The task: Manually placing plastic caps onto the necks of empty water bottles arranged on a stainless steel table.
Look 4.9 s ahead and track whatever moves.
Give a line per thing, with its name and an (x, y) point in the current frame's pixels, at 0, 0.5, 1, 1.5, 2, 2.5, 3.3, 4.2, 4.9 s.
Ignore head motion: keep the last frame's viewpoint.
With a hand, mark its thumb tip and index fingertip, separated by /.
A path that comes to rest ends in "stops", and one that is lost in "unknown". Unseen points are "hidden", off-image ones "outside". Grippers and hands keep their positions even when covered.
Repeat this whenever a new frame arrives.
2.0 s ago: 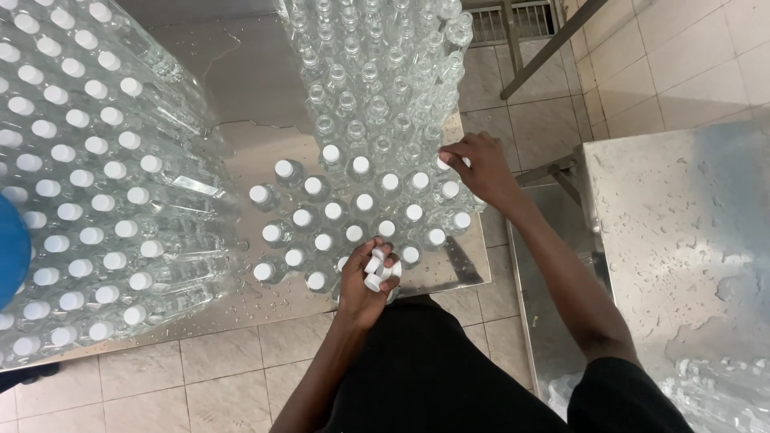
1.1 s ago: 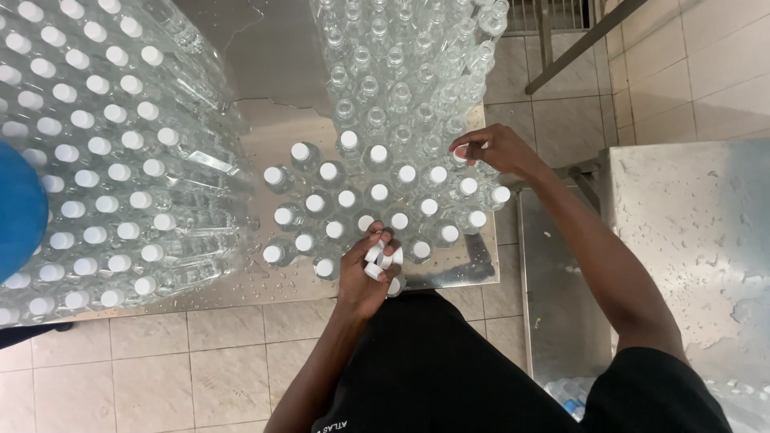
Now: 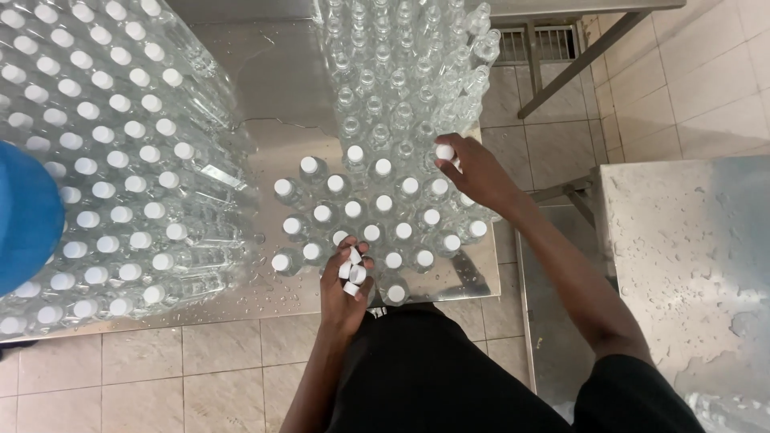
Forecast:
white bottle cap: hidden hidden hidden (406, 250) (459, 137) stops
white bottle cap: hidden hidden hidden hidden hidden hidden (386, 253) (405, 143) (405, 148)
handful of white caps: (353, 272) (348, 275) (368, 269) (394, 274) (358, 279) (362, 275) (385, 285) (346, 285) (362, 276)
left hand: (346, 251)/(353, 241) (343, 256)/(351, 249) (365, 245)/(383, 238) (404, 249)/(406, 237) (353, 244)/(371, 253) (359, 242)/(375, 249) (363, 230)/(418, 259) (341, 260)/(351, 245) (359, 239)/(347, 222)
right hand: (438, 162)/(435, 141) (427, 158)/(427, 152) (430, 158)/(427, 150) (403, 263)/(391, 246) (456, 146)/(453, 130) (452, 133)/(447, 134) (382, 264)/(382, 243) (396, 149)/(400, 147) (358, 265)/(355, 240)

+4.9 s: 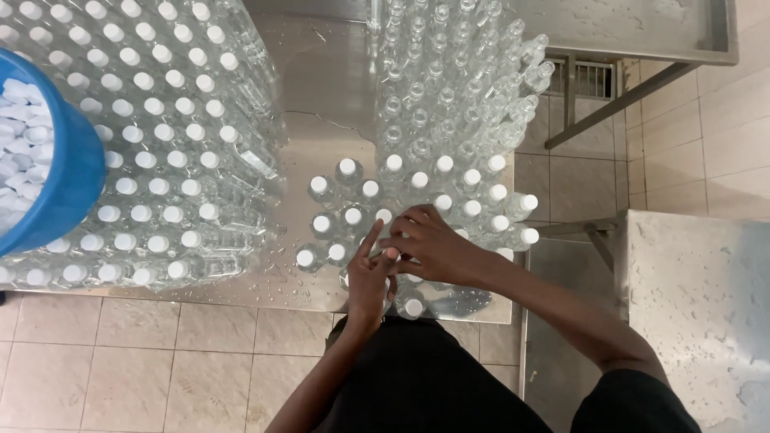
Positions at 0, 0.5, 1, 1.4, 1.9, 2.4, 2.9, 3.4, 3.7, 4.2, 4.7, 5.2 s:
white bottle cap: hidden (338, 292) (334, 293) (349, 278) (375, 273) (390, 196) (400, 128) (394, 133) stops
handful of white caps: hidden hidden hidden hidden hidden hidden hidden hidden hidden (49, 146) outside outside
left hand: (391, 249)/(379, 229) (321, 255)/(342, 248) (335, 287)/(328, 260) (337, 271)/(338, 256) (369, 265)/(363, 254) (366, 268)/(352, 245) (117, 296)/(125, 276) outside (87, 189)/(83, 142) (72, 146)/(68, 143) outside outside
right hand: (387, 275)/(387, 248) (421, 152)/(425, 136) (416, 144)/(417, 145) (422, 143)/(418, 140) (407, 236)/(400, 207) (391, 211)/(386, 185) (393, 130)/(402, 129) (394, 130)/(395, 129) (388, 131)/(403, 124) (424, 144)/(430, 131) (374, 163)/(379, 147) (338, 182)/(341, 166)

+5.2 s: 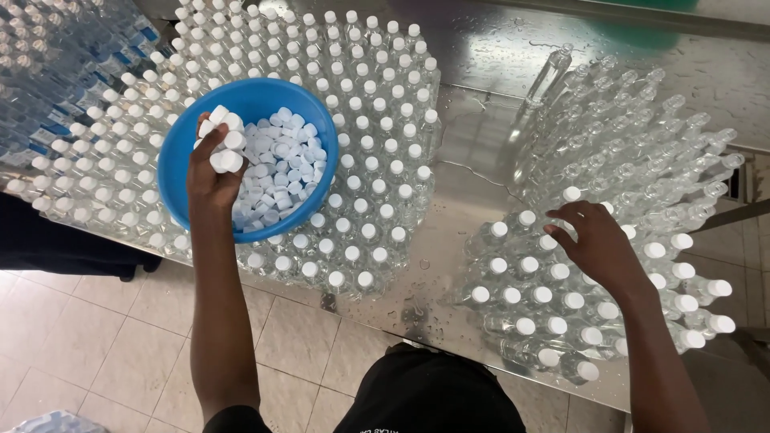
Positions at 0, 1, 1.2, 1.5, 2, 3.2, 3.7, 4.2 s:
white bottle cap: hidden (482, 194) (568, 188) (672, 217) (663, 216) stops
handful of white caps: (224, 140) (441, 234) (450, 235) (476, 250) (515, 253) (521, 252) stops
left hand: (226, 127)/(209, 120) (450, 218)/(448, 202) (458, 222)/(455, 208) (483, 237)/(478, 224) (525, 241)/(517, 230) (533, 240)/(529, 228) stops
right hand: (550, 229)/(548, 216) (463, 204)/(461, 190) (553, 199)/(552, 180) (660, 221)/(663, 210) (659, 213)/(662, 204) (654, 219)/(661, 217) (653, 220)/(645, 220) (653, 219)/(647, 216)

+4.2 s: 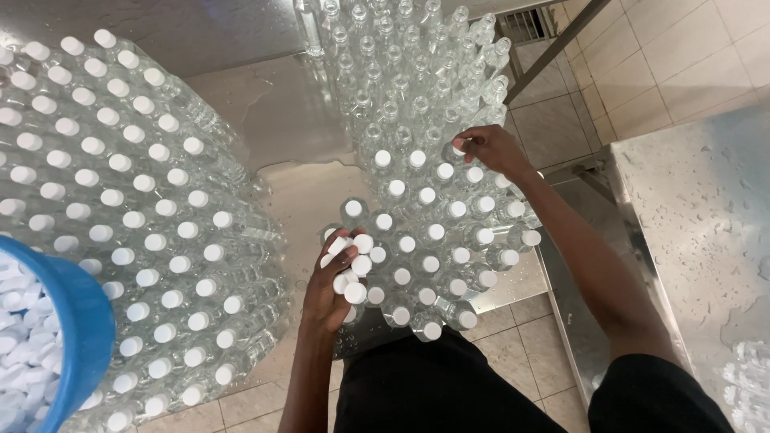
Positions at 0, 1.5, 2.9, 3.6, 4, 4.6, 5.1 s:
white bottle cap: hidden hidden (365, 252) (398, 126) (400, 132) stops
white bottle cap: hidden hidden hidden hidden hidden (362, 267) (374, 154)
handful of white caps: (350, 267) (336, 265) (382, 280) (358, 279) (358, 274) (351, 274) (342, 277)
left hand: (353, 249)/(349, 233) (336, 251)/(329, 237) (386, 268)/(385, 246) (360, 265)/(362, 246) (358, 260)/(360, 240) (351, 256)/(351, 237) (340, 261)/(340, 243)
right hand: (456, 143)/(452, 140) (428, 133)/(433, 125) (371, 260)/(358, 246) (393, 129)/(394, 128) (394, 129)/(391, 124) (365, 281)/(348, 260) (374, 166)/(368, 146)

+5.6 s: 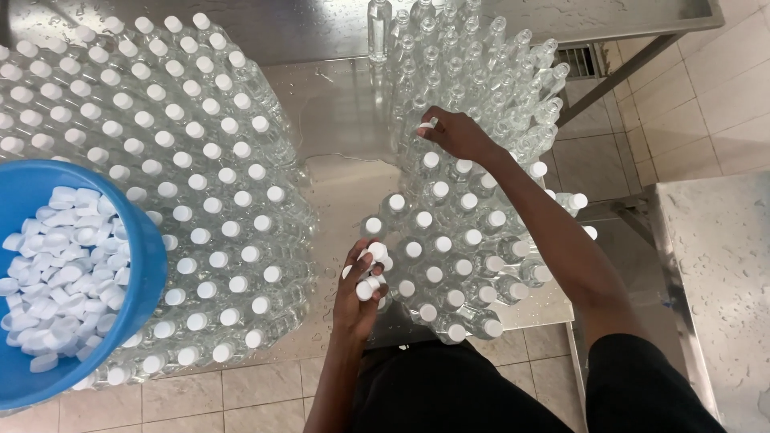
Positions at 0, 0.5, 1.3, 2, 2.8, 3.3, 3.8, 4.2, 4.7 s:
white bottle cap: hidden hidden (393, 240) (446, 114) stops
white bottle cap: hidden hidden hidden hidden (380, 240) (398, 243) (452, 221) (534, 138) (532, 142)
handful of white caps: (368, 271) (373, 267) (381, 267) (373, 266) (369, 265) (381, 264) (406, 261) (388, 268) (387, 264)
left hand: (368, 256)/(368, 243) (372, 251)/(373, 238) (385, 245)/(384, 233) (370, 250)/(374, 234) (365, 248)/(368, 233) (379, 246)/(384, 229) (413, 243)/(414, 226) (394, 247)/(395, 231) (392, 245)/(392, 230)
right hand: (421, 132)/(425, 125) (419, 130)/(417, 132) (401, 251)/(388, 223) (445, 119)/(453, 107) (437, 111)/(437, 113) (432, 135)/(435, 115) (451, 227)/(435, 207) (531, 138)/(525, 129) (527, 142)/(520, 135)

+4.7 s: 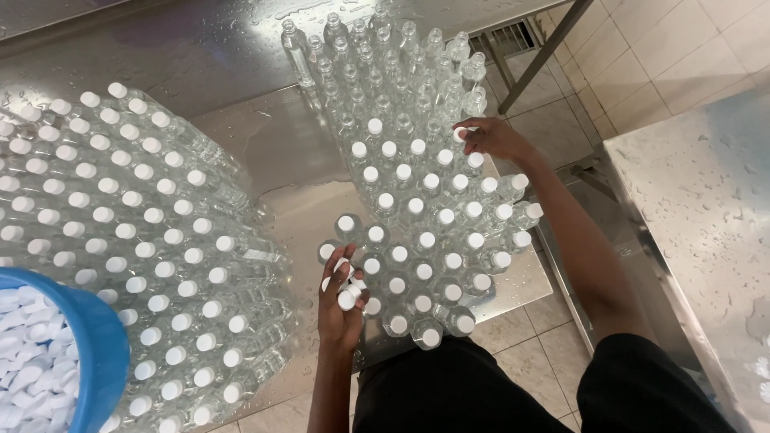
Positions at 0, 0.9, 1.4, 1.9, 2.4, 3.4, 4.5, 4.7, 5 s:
white bottle cap: hidden hidden hidden (394, 269) (445, 113) (437, 121) stops
white bottle cap: hidden hidden hidden hidden hidden hidden (376, 266) (394, 257) (432, 197)
handful of white caps: (345, 285) (362, 284) (364, 287) (380, 301) (354, 306) (353, 300) (377, 288) (388, 288) (389, 290)
left hand: (345, 266)/(345, 250) (360, 265)/(361, 249) (365, 270)/(370, 247) (393, 283)/(402, 267) (356, 286)/(363, 259) (355, 280)/(362, 257) (369, 258)/(386, 243) (384, 254)/(401, 244) (393, 259)/(404, 245)
right hand: (460, 133)/(454, 128) (455, 132)/(454, 128) (455, 138)/(466, 122) (400, 268)/(384, 268) (438, 122)/(432, 107) (430, 128)/(428, 122) (413, 164)/(407, 149) (391, 280)/(385, 259) (436, 202)/(429, 189)

